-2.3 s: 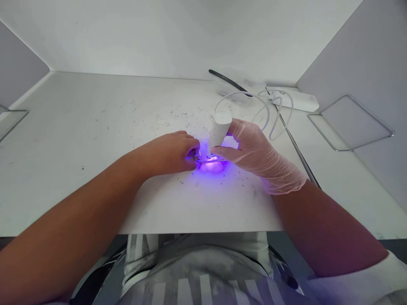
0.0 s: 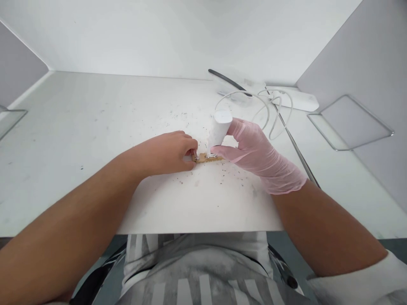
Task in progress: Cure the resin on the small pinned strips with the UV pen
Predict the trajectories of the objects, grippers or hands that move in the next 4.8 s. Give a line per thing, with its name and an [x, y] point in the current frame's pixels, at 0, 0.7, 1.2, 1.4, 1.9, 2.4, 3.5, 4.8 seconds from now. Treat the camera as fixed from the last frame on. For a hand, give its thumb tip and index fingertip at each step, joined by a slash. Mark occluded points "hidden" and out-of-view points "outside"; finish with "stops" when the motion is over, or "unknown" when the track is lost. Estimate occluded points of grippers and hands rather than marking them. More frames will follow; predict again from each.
left hand: [191, 164]/[191, 162] [186, 165]/[183, 163] [183, 165]/[180, 163] stops

